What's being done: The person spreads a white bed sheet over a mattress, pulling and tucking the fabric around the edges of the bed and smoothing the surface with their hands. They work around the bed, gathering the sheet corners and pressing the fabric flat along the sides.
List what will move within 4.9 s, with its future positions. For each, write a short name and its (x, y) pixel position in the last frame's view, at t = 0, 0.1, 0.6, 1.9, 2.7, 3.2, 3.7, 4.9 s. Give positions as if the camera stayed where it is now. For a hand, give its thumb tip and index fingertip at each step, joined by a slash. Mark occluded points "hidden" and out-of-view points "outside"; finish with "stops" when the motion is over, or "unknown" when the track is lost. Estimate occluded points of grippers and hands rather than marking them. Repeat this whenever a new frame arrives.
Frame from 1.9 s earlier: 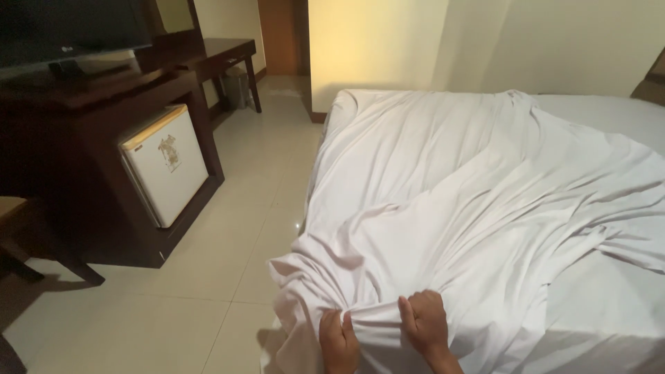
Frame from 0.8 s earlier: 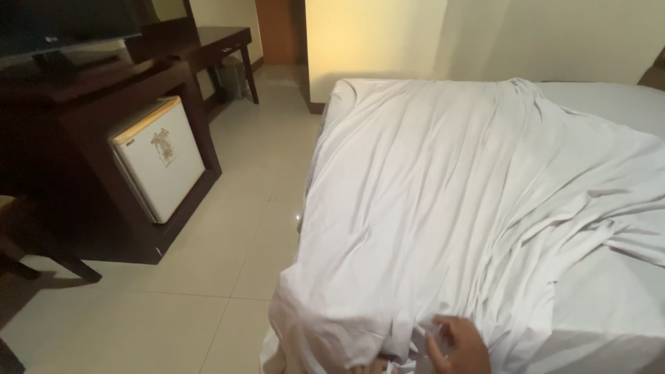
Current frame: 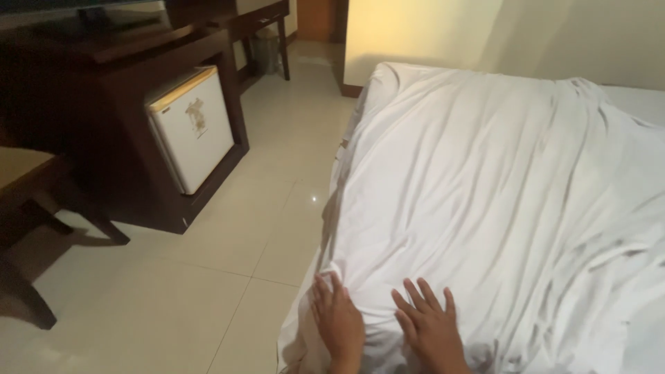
white bed sheet: (483, 192) (475, 189) (405, 186) (388, 154) (383, 149) (367, 163) (382, 180) (382, 163)
left hand: (345, 291)/(332, 273) (346, 296)/(335, 278) (298, 302)/(298, 301) (312, 253)/(314, 246) (334, 227)/(335, 235) (289, 222)/(293, 232) (285, 223)/(289, 229) (338, 245)/(346, 251)
right hand: (400, 313)/(396, 291) (401, 313)/(397, 294) (354, 304)/(349, 300) (334, 200)/(333, 195) (339, 184)/(338, 185) (312, 191)/(316, 191) (313, 193)/(314, 192) (320, 192)/(319, 195)

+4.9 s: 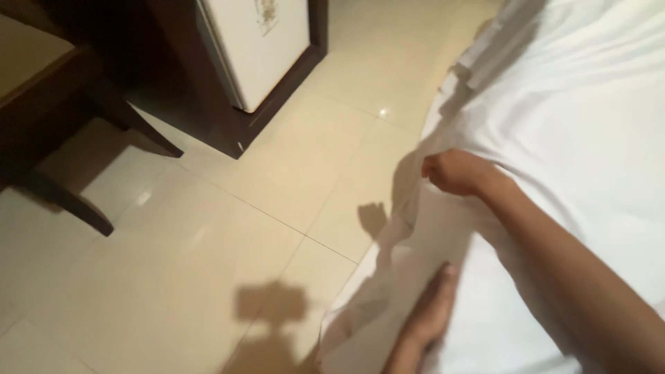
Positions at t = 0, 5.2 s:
white bed sheet: (566, 156) outside

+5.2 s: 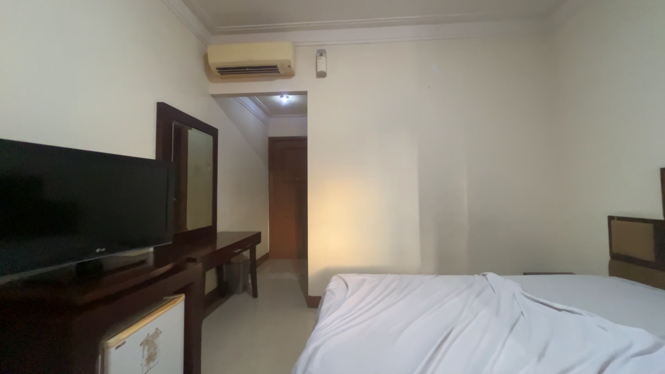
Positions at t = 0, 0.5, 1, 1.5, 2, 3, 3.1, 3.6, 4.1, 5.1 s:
white bed sheet: (457, 327) (457, 327) (457, 327) outside outside outside outside outside outside outside

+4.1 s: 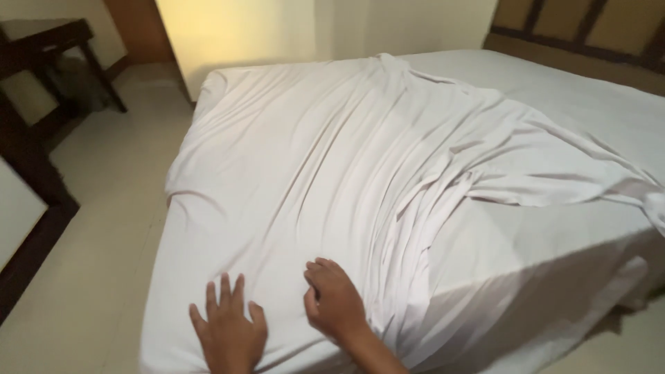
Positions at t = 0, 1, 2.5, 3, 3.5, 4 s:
white bed sheet: (343, 182) (441, 146) (445, 147) (454, 148) (448, 152) (439, 160)
left hand: (251, 302)/(236, 274) (445, 245)/(416, 222) (439, 257)/(431, 268) (469, 282)/(456, 283) (490, 250)/(473, 230) (498, 266)/(487, 253)
right hand: (312, 287)/(306, 273) (462, 219)/(445, 199) (478, 241)/(471, 242) (505, 253)/(498, 251) (494, 212)/(493, 211) (496, 208)/(504, 218)

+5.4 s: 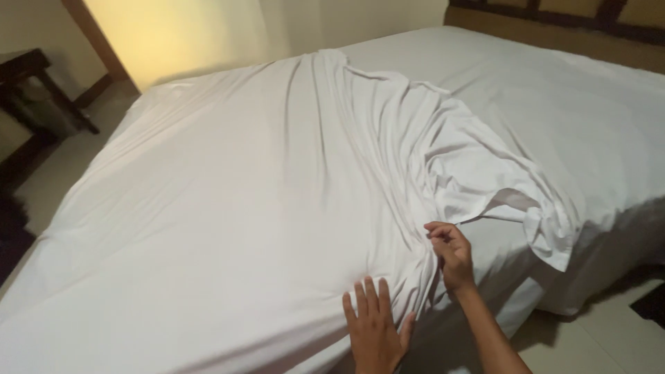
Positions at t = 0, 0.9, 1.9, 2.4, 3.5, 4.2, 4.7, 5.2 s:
white bed sheet: (281, 182) (292, 167) (344, 109) (334, 108) (332, 125) (336, 142) (379, 151) (409, 143)
left hand: (410, 309)/(381, 276) (434, 307)/(384, 274) (428, 134)/(416, 123) (430, 130)/(416, 125) (438, 128)/(421, 125) (420, 170)/(412, 159) (440, 212)/(416, 210) (455, 213)/(444, 213)
right hand: (430, 240)/(429, 236) (436, 247)/(435, 241) (436, 139)/(433, 127) (432, 138)/(431, 130) (441, 139)/(437, 126) (418, 136)/(416, 132) (440, 193)/(426, 185) (458, 189)/(446, 180)

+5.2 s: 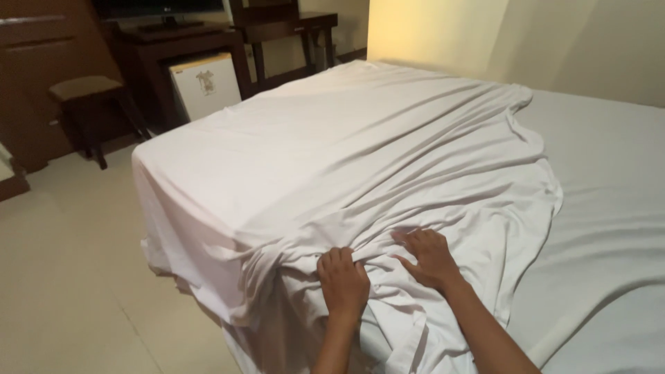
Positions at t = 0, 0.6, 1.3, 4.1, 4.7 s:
white bed sheet: (374, 171) (385, 171) (372, 174) (362, 183) (371, 185)
left hand: (361, 262)/(351, 252) (373, 277)/(366, 288) (394, 293)/(385, 309) outside/(456, 369) (400, 301)/(387, 269)
right hand: (398, 253)/(398, 237) (398, 281)/(398, 276) (403, 282)/(397, 282) (484, 328)/(483, 320) (411, 294)/(406, 263)

